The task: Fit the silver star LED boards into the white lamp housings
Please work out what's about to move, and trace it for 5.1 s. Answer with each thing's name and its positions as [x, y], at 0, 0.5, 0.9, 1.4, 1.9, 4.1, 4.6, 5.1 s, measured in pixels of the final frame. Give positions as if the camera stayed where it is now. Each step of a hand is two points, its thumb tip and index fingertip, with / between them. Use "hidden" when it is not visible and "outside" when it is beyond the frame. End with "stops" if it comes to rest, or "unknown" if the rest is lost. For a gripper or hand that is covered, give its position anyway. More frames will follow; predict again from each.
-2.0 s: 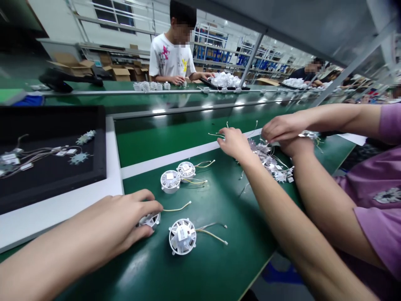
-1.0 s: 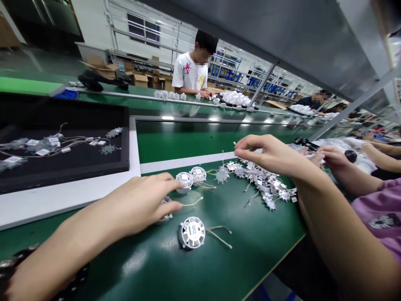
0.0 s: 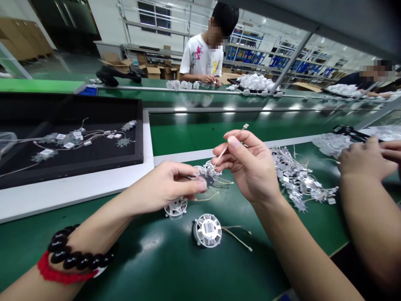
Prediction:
silver star LED board with wire: [207, 175] [199, 163] [191, 168] [188, 171] [186, 176] [178, 199] [179, 204] [179, 210]
left hand: [209, 183]/[206, 192] [184, 161]/[200, 152] [201, 171]/[197, 165] [195, 168]/[194, 164] [189, 188]/[190, 168] [183, 209]/[181, 192] unknown
right hand: [233, 135]/[226, 140] [195, 170]/[196, 178] [191, 179]/[190, 183] [196, 176]/[191, 185] [188, 180]/[194, 188] [195, 199]/[197, 208] [208, 175]/[208, 156] [193, 183]/[195, 168]

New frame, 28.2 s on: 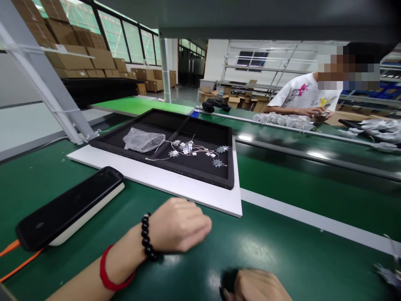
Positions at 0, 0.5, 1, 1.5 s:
silver star LED board with wire: [174, 154] [170, 153] [200, 274] [197, 290]
left hand: [206, 221]/[204, 224] [155, 170]/[158, 167] [201, 215]/[194, 222] [195, 210]/[191, 214]

